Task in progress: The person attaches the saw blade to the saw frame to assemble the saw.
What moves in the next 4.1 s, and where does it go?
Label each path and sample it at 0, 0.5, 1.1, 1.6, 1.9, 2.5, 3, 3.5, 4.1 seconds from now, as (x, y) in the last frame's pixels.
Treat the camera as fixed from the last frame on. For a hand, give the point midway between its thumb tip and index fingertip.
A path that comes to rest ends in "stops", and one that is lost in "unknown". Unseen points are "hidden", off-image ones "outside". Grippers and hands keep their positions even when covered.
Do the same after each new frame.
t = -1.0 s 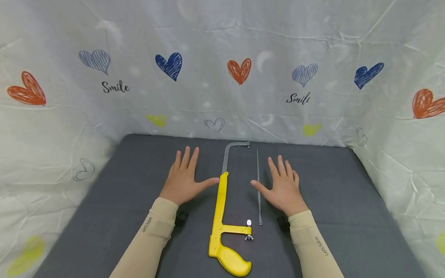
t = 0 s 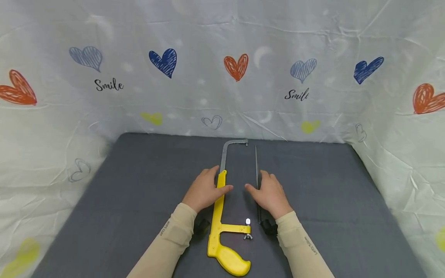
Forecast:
thin metal saw blade: (257, 182) (257, 182) (257, 183) (256, 183) (257, 182) (250, 181) stops
left hand: (211, 175) (210, 184) stops
right hand: (241, 178) (245, 192) (245, 192) (244, 190) (243, 185) (237, 184) stops

